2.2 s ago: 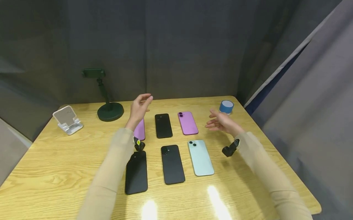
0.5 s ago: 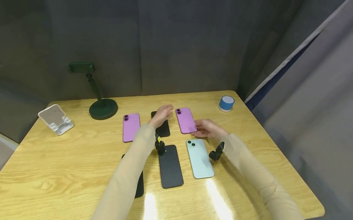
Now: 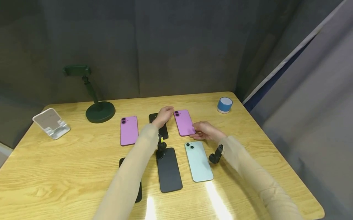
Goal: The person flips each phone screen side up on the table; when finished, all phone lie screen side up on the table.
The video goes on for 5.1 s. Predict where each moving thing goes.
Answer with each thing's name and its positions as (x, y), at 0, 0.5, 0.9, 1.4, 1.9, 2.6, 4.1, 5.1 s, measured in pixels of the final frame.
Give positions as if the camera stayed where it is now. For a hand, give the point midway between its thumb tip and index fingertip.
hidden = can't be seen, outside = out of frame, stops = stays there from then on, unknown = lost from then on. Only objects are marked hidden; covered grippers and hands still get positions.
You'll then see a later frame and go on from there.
left hand: (178, 108) (178, 107) (179, 108) (178, 108) (181, 110) (182, 108) (187, 107) (186, 105)
right hand: (198, 125) (198, 126) (198, 125) (198, 127) (196, 126) (190, 129) (190, 127) (194, 121)

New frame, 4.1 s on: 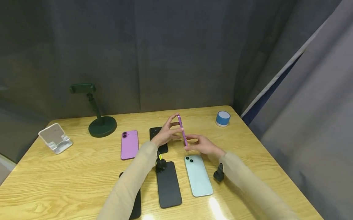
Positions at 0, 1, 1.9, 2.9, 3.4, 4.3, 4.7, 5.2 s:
pink smartphone: (183, 131) (183, 130) (185, 129) (188, 136) stops
left hand: (186, 121) (185, 119) (183, 123) (184, 130) (184, 134) stops
right hand: (189, 140) (192, 135) (196, 126) (200, 131) (198, 133) stops

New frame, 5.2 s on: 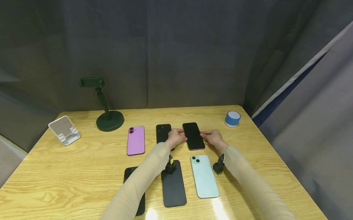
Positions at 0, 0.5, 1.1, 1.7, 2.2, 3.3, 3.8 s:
left hand: (190, 133) (190, 133) (190, 130) (175, 117) (168, 119) (165, 124) (165, 124)
right hand: (205, 133) (205, 132) (205, 132) (193, 134) (179, 145) stops

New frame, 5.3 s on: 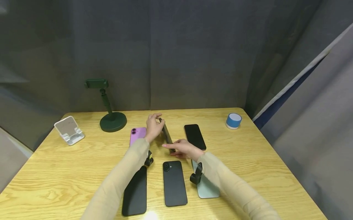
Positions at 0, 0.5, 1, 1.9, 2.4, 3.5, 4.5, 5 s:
left hand: (169, 117) (173, 117) (172, 117) (173, 117) (170, 120) (165, 125) (166, 129) (166, 134)
right hand: (174, 143) (174, 145) (175, 143) (173, 127) (178, 124) (181, 124) (182, 132) (182, 134)

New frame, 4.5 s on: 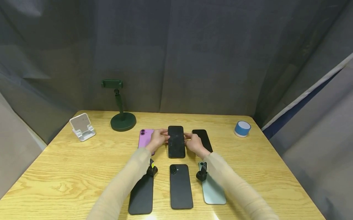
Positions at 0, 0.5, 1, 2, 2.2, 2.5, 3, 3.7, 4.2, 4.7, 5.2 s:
left hand: (174, 132) (174, 137) (176, 137) (174, 137) (174, 137) (174, 137) (174, 137) (171, 127) (157, 125) (148, 128) (147, 129)
right hand: (190, 136) (189, 138) (190, 139) (190, 139) (190, 139) (190, 138) (190, 138) (185, 136) (164, 149) (161, 152) (158, 152)

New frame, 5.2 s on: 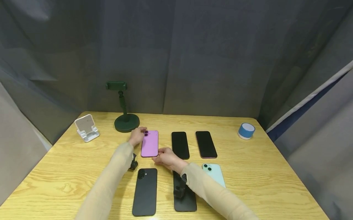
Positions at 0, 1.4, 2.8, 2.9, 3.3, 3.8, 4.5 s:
left hand: (150, 130) (153, 130) (153, 123) (154, 123) (159, 126) stops
right hand: (161, 154) (161, 153) (156, 155) (157, 155) (156, 154) (158, 152) (160, 144)

